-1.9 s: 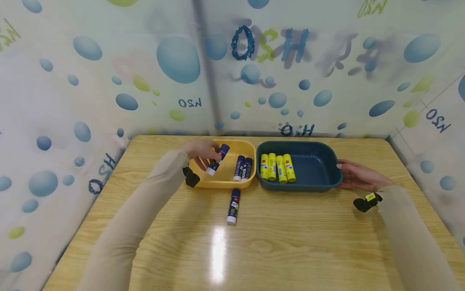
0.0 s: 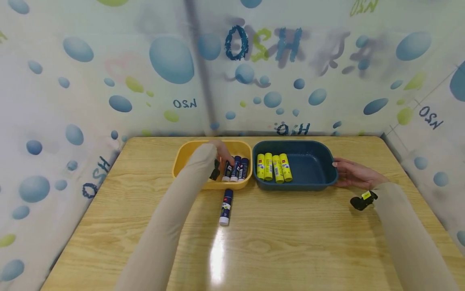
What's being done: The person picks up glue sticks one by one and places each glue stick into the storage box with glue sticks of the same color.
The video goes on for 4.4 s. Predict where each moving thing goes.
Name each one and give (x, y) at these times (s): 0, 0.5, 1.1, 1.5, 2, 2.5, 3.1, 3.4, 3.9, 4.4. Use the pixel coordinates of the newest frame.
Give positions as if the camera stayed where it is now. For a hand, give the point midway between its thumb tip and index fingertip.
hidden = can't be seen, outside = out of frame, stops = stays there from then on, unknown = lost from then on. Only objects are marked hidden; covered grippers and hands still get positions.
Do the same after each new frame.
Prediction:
left hand: (226, 165) (223, 162) (223, 162) (223, 168) (225, 176) (226, 183) (229, 204) (226, 210) (228, 213) (230, 215)

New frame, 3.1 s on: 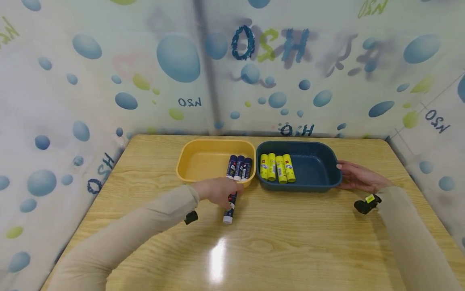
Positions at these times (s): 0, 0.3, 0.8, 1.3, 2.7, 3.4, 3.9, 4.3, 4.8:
dark blue glue stick: (230, 207) (231, 208) (235, 209) (237, 210) (240, 217) (238, 207) (227, 181) (222, 169) (220, 168)
left hand: (232, 204) (230, 210) (231, 212) (233, 214) (235, 222) (233, 210) (224, 183) (216, 171) (214, 169)

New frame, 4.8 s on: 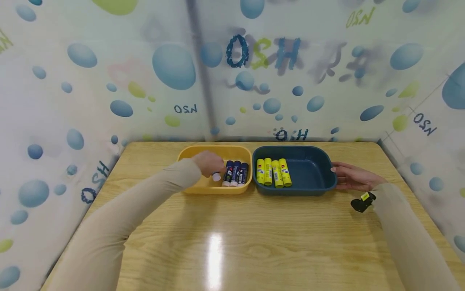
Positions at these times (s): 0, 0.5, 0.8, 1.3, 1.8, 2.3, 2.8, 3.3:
left hand: (211, 174) (217, 176) (219, 177) (220, 176) (223, 172) (215, 165) (199, 164) (189, 168)

